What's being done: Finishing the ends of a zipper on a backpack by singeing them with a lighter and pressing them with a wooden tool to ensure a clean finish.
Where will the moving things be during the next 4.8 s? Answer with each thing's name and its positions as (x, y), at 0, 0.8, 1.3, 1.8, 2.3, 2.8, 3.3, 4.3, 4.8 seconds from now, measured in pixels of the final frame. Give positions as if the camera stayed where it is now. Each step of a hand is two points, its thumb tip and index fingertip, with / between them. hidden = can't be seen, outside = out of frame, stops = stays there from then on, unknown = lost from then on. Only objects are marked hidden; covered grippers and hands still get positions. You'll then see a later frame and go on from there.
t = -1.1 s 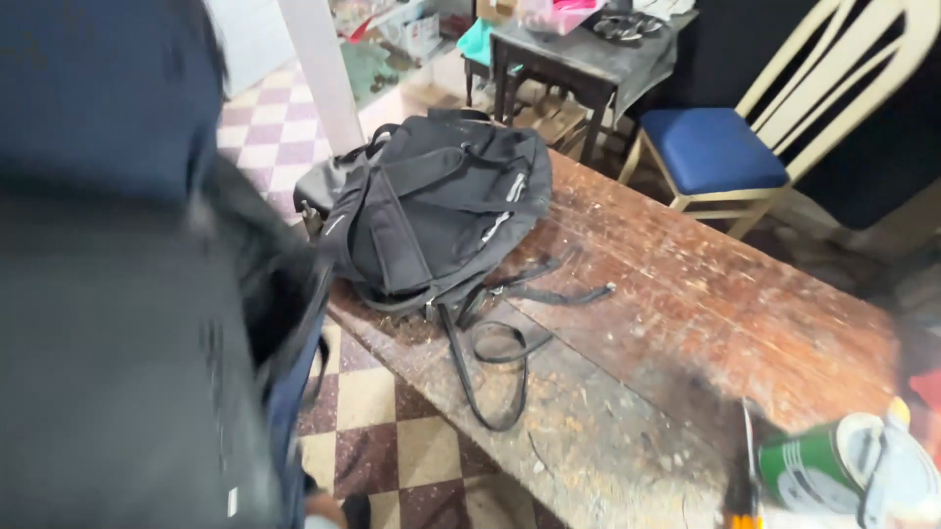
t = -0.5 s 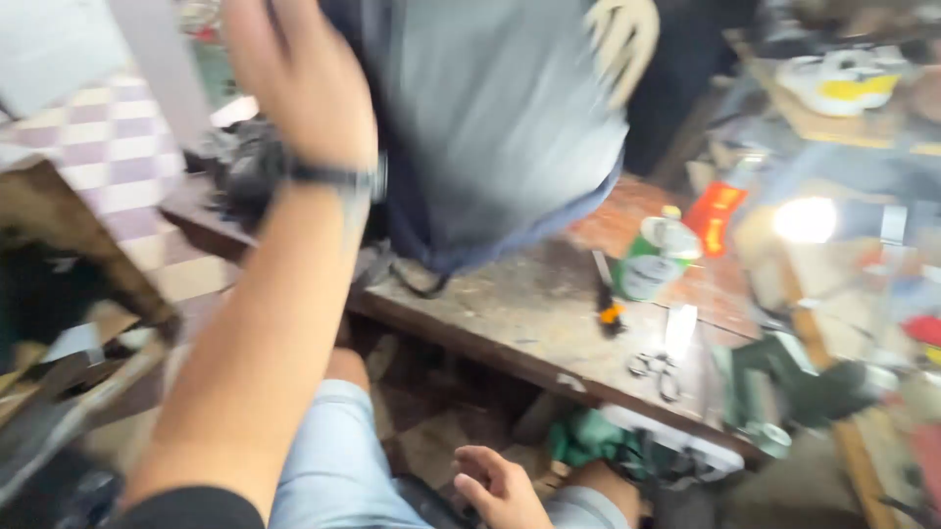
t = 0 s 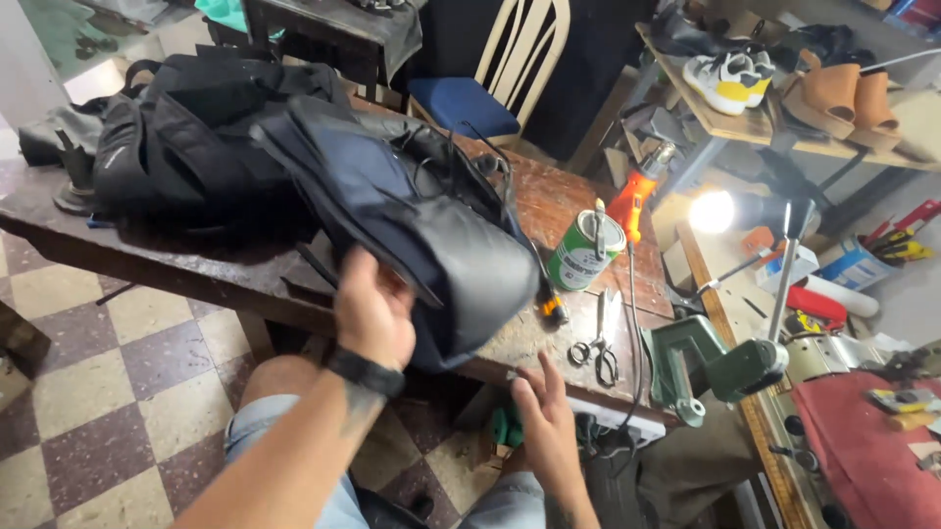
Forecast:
navy and gray backpack: (412, 228) (432, 241) (435, 191) (437, 185) (428, 187) (427, 183) (433, 177) (440, 185) (436, 185)
left hand: (369, 245)/(377, 254) (347, 142)/(312, 156) (342, 227)/(316, 167) (457, 263)/(452, 254) (378, 181)/(381, 163) (381, 182)/(389, 163) (355, 150)/(350, 130) (335, 176)/(358, 178) (360, 182)/(360, 181)
right hand: (520, 381)/(541, 351) (497, 373)/(479, 332) (531, 305)/(520, 287) (490, 257)/(491, 260) (440, 273)/(436, 283) (445, 273)/(443, 288) (418, 292)/(419, 296) (325, 364)/(350, 353) (457, 243)/(462, 230)

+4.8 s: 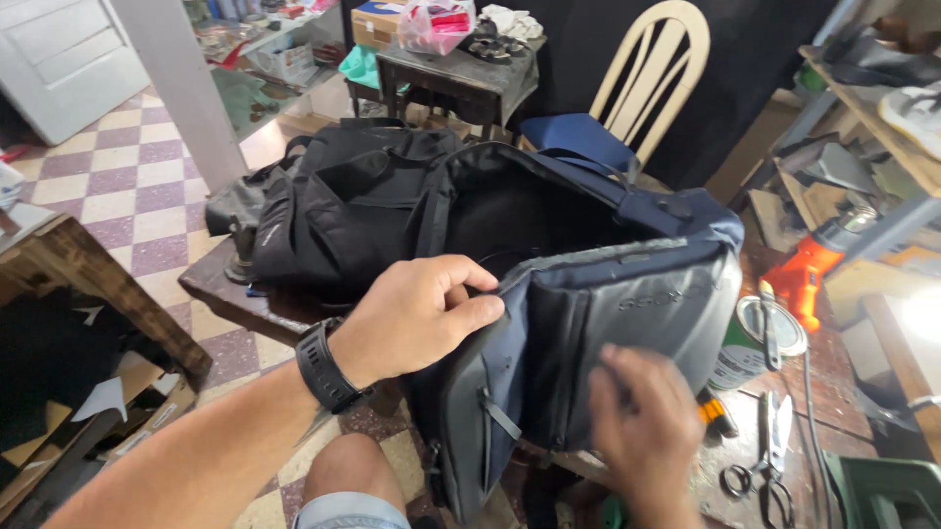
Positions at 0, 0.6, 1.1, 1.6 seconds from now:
left hand: (496, 306)/(493, 296) (456, 281)/(479, 286) (534, 283)/(531, 297) (497, 295)/(516, 316)
right hand: (601, 371)/(608, 354) (574, 281)/(580, 282) (583, 278)/(597, 301) (672, 352)/(684, 307)

